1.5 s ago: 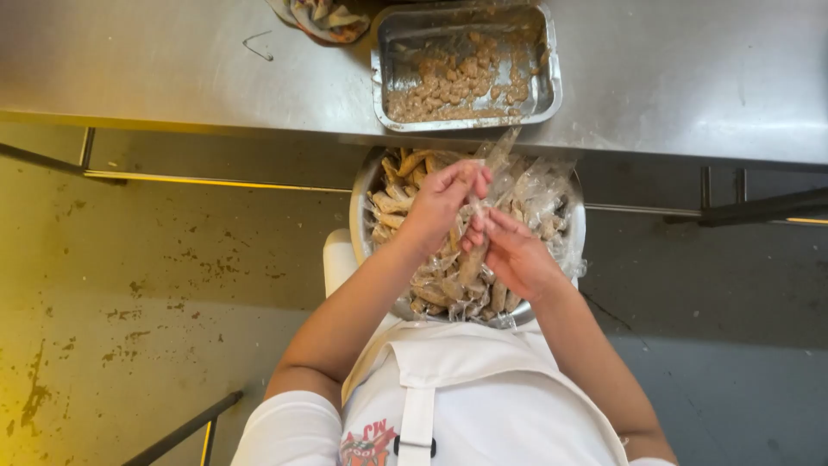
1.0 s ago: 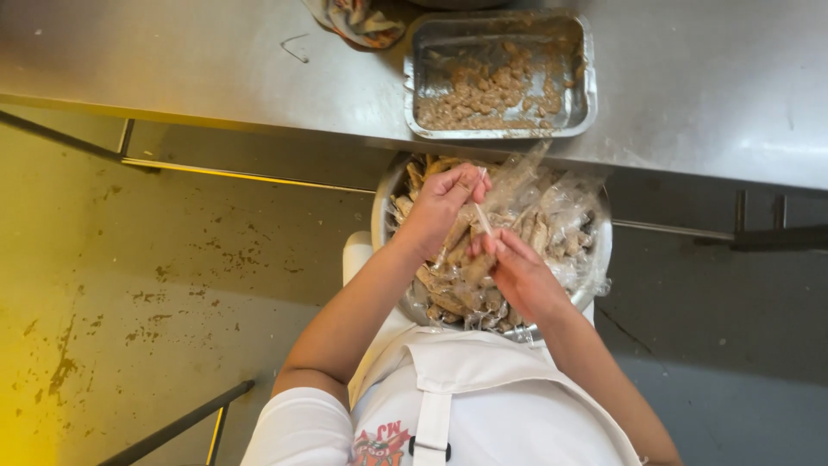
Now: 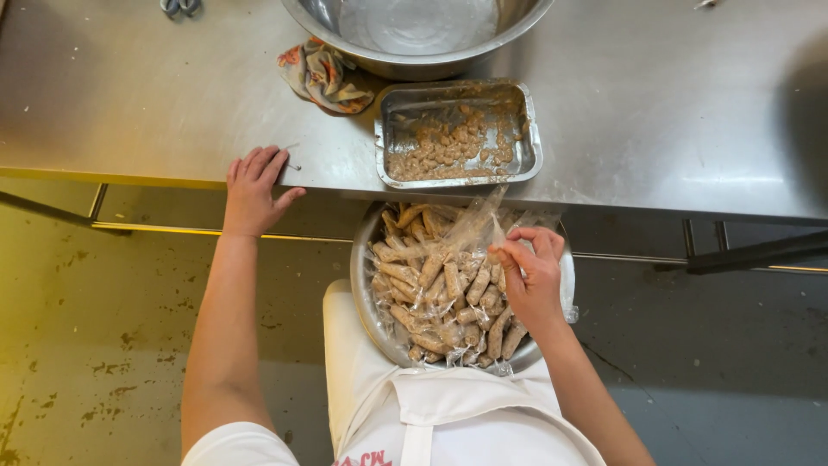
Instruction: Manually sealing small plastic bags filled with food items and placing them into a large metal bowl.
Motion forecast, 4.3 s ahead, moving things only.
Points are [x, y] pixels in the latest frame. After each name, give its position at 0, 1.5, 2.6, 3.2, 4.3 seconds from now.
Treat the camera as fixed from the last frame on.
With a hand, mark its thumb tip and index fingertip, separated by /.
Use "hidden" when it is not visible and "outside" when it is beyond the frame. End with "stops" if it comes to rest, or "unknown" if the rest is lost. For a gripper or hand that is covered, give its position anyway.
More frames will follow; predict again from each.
small plastic-wrapped sausage: [499, 269] [483, 264] [481, 283] [477, 282] [461, 272]
left hand: [305, 193]/[287, 154] [456, 210]/[493, 208] [465, 257]/[463, 250] [477, 254]/[473, 247] [296, 157]/[282, 127]
right hand: [499, 247]/[492, 248] [493, 226]/[481, 236] [491, 262]/[483, 269] [480, 255]/[483, 259] [483, 263]/[482, 263]

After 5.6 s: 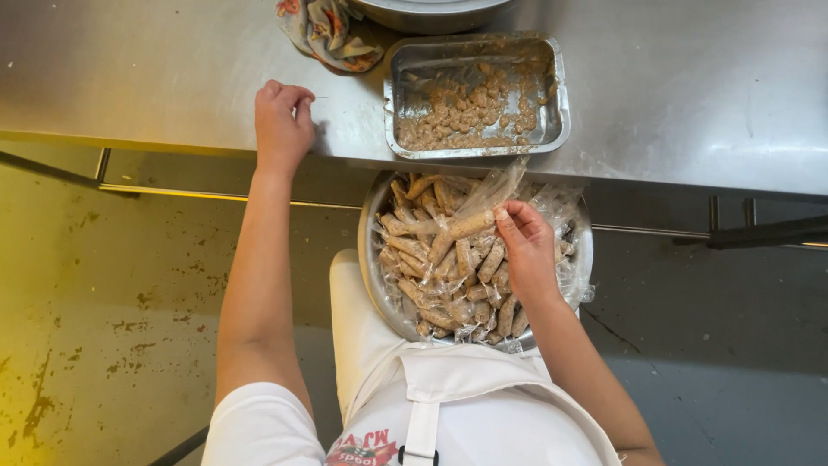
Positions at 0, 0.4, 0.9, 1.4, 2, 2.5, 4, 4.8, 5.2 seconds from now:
small plastic-wrapped sausage: [472, 224] [472, 224] [472, 239] [457, 244] [466, 245] [487, 244] hidden hidden hidden
orange-patterned cloth: [329, 34] [329, 34] [329, 34] [329, 34] [329, 34] [329, 34] [478, 249] [502, 233] [472, 225]
left hand: [301, 100]/[312, 98] [302, 105]/[295, 91] [470, 235]/[470, 233] [470, 251]/[473, 240] [469, 244]/[470, 242] [430, 46]/[432, 29] [478, 244]/[475, 241] [497, 250]/[507, 219] [502, 258]/[510, 243]
right hand: [498, 213]/[495, 212] [499, 215]/[498, 212] [476, 234]/[473, 232] [474, 246]/[490, 237] [482, 241]/[477, 235] [496, 219]/[487, 222] [491, 277]/[484, 277] [531, 242]/[538, 237] [538, 244]/[539, 243]

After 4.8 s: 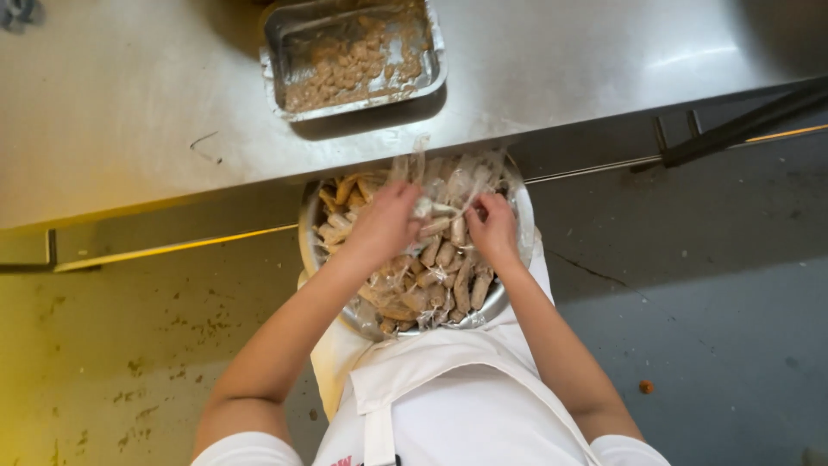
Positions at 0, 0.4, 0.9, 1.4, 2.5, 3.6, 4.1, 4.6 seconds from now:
small plastic-wrapped sausage: [458, 230] [459, 232] [470, 215] [404, 220] [381, 233] [372, 228] [389, 214] [391, 236]
orange-patterned cloth: [424, 212] [397, 212] [380, 241] stops
left hand: [423, 230]/[425, 198] [435, 236]/[437, 220] [418, 158]/[417, 132] [399, 192]/[415, 218] [360, 223]/[370, 217] [365, 204]/[381, 214] [418, 248]/[427, 248] [386, 227]/[383, 213]
right hand: [467, 211]/[472, 205] [471, 212]/[472, 210] [484, 179]/[475, 184] [407, 216]/[390, 225] [401, 206]/[400, 201] [384, 229]/[365, 222] [419, 193]/[416, 190] [399, 233]/[398, 226]

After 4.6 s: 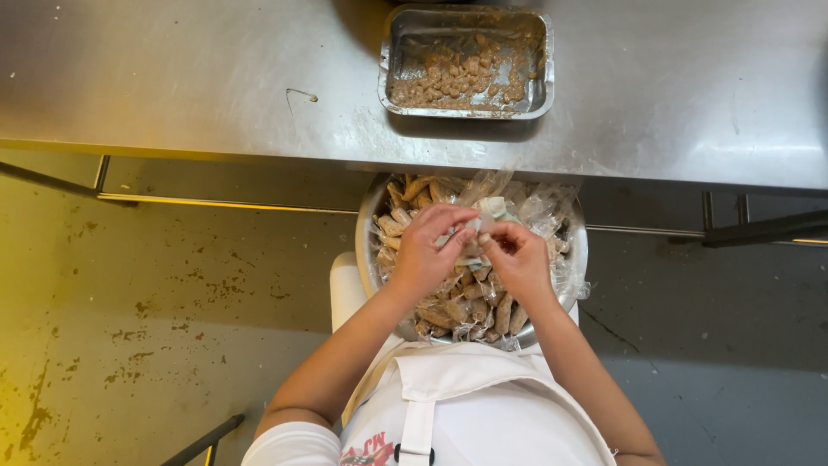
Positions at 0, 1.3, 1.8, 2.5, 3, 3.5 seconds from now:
small plastic-wrapped sausage: [474, 239] [467, 248] [470, 253] [474, 260] [457, 270] [541, 236]
left hand: [475, 230]/[477, 216] [475, 245]/[476, 242] unknown
right hand: [477, 240]/[478, 232] [482, 260]/[473, 249] [480, 270]/[483, 253] [491, 266]/[483, 257] [471, 281]/[466, 286] [568, 228]/[562, 218]

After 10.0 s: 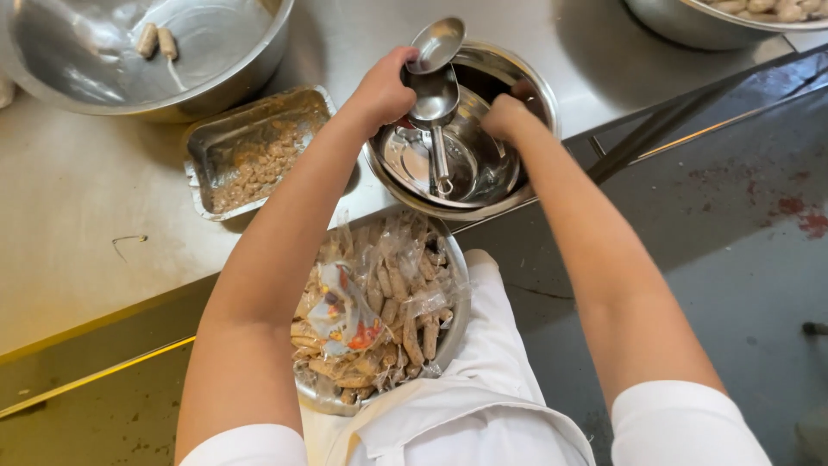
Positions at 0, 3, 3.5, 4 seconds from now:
small steel bowl: [453, 145] hidden hidden outside
left hand: [401, 94]/[420, 53] [478, 153]/[482, 147] unknown

